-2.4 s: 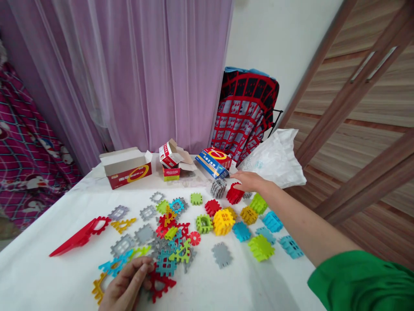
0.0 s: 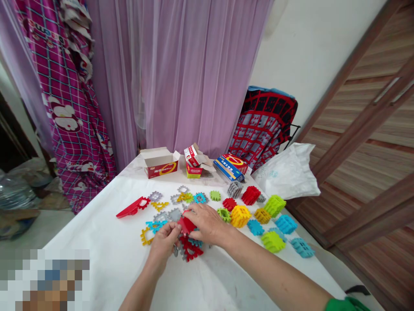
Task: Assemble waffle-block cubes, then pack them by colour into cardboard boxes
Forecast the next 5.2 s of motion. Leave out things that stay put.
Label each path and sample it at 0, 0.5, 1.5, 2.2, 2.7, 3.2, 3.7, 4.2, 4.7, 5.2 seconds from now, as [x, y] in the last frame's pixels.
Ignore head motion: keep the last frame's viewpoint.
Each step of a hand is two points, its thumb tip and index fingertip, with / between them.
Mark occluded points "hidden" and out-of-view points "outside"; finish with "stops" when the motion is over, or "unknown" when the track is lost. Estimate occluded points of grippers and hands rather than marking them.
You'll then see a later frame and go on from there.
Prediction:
solid red waffle square: [187, 225] [227, 187] [231, 202] stops
red waffle triangle: [191, 250] [191, 250] [191, 250] [191, 250] [191, 250] [191, 250] [191, 250] [191, 250] [191, 241] [191, 248]
lime green waffle triangle: [206, 232] [206, 232] [206, 232] [206, 232] [206, 232] [206, 232] [206, 232] [206, 232] [211, 231] [217, 230]
right hand: [191, 236]/[184, 218] [229, 196]/[224, 185] [242, 199]/[231, 194] [239, 198]/[233, 199] [240, 196]/[234, 197] [212, 203]/[207, 204] [209, 223]/[203, 215] [205, 213]/[203, 208] [192, 250]/[187, 240] [200, 252]/[193, 249]

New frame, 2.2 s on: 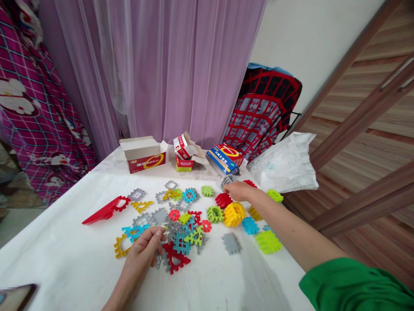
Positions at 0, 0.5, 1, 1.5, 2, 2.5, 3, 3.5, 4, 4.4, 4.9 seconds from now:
blue waffle square with window: [182, 244] [182, 244] [182, 244] [182, 244] [182, 244] [183, 243] [185, 242] [185, 255] [153, 248] [151, 247] [148, 248]
red waffle triangle: [175, 258] [175, 258] [175, 258] [175, 258] [175, 258] [176, 248] [175, 258] [183, 263] [162, 243] [158, 239] [157, 246]
lime green waffle triangle: [195, 236] [195, 236] [195, 236] [195, 236] [195, 236] [199, 238] [206, 241] [219, 252] stops
right hand: [233, 194]/[225, 195] [233, 193]/[226, 193] [202, 202]/[196, 203] [199, 224]/[191, 215] [194, 214]/[192, 208] [176, 260]/[171, 248] [185, 265]/[177, 262] [219, 235]/[211, 233] [210, 241]/[203, 237] [184, 242]/[183, 240] [198, 227]/[192, 228]

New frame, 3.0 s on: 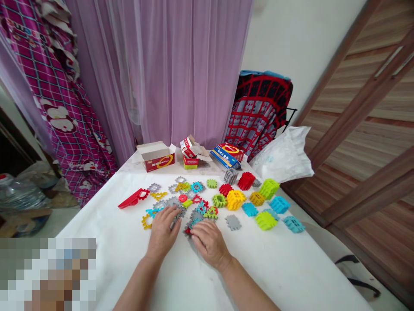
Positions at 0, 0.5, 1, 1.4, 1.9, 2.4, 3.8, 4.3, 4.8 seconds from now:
solid grey waffle square: hidden hidden hidden hidden [200, 205] [200, 220] [234, 220] [234, 219] [230, 219]
blue waffle square with window: [195, 219] [196, 229] [171, 224] [168, 222] [166, 221] stops
red waffle triangle: [188, 231] [194, 235] [177, 219] [173, 216] [172, 219] [171, 226] stops
left hand: [179, 219]/[181, 212] [190, 235]/[191, 221] [177, 222]/[173, 220] [174, 219]/[170, 220] [174, 220]/[167, 210] [197, 220]/[192, 218] [198, 223]/[195, 224] stops
right hand: [196, 233]/[190, 231] [222, 214]/[216, 214] [215, 220]/[210, 218] [195, 221]/[194, 220] [204, 207]/[200, 209] [206, 210]/[203, 215] [243, 228]/[232, 214] [242, 228]/[231, 216] [239, 227]/[229, 215]

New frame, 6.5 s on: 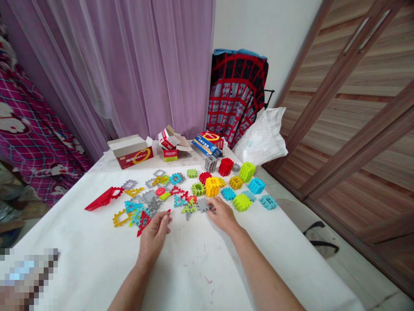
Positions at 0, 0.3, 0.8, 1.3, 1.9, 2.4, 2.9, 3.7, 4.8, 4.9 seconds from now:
grey waffle square with window: [138, 199] [138, 199] [138, 199] [138, 199] [135, 195] [191, 209] [195, 211] [197, 214] [195, 215] [194, 216]
left hand: [169, 215]/[169, 216] [169, 215]/[170, 216] [158, 215]/[160, 213] [126, 207]/[128, 208] [133, 196]/[131, 197] [181, 213]/[185, 213] [184, 207]/[183, 203] [195, 212]/[192, 221] [191, 215]/[188, 221] [191, 215]/[187, 222]
right hand: [211, 213]/[207, 207] [211, 213]/[207, 207] [211, 210]/[210, 207] [212, 208]/[210, 205] [212, 207]/[209, 205] [198, 207]/[195, 209] [202, 205]/[200, 204] [195, 222]/[194, 205] [197, 222]/[192, 205] [196, 223]/[191, 207]

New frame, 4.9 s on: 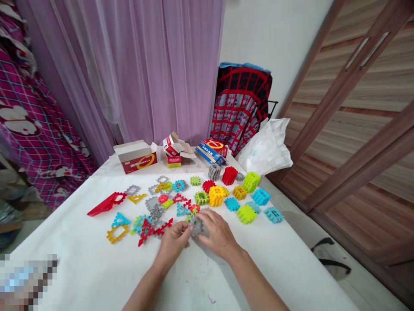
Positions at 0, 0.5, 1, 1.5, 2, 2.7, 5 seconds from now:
grey waffle square with window: [197, 226] [195, 224] [225, 170] [217, 165] [215, 167] [214, 167] hidden
left hand: [195, 225]/[190, 233] [190, 223]/[189, 232] [186, 220]/[189, 226] [186, 222]/[189, 229] stops
right hand: [199, 233]/[194, 216] [198, 233]/[193, 216] [229, 177]/[224, 166] [222, 169]/[215, 162] [220, 170]/[214, 163] [217, 173]/[210, 163] [208, 172]/[207, 170]

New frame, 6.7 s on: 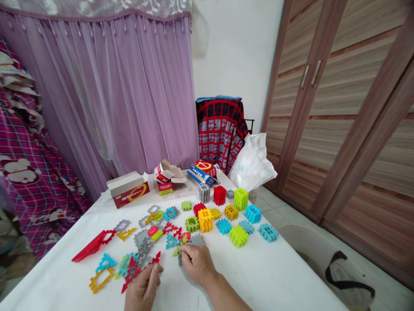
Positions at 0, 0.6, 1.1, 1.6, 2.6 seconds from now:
pale grey waffle frame piece: [122, 225] [122, 225] [124, 226] [136, 231] [171, 247]
left hand: [160, 268]/[161, 274] [118, 249]/[121, 246] [128, 227]/[124, 222] unknown
right hand: [185, 253]/[177, 254] [184, 255]/[176, 256] [187, 251]/[179, 250] [185, 251]/[177, 249] [180, 251]/[181, 238]

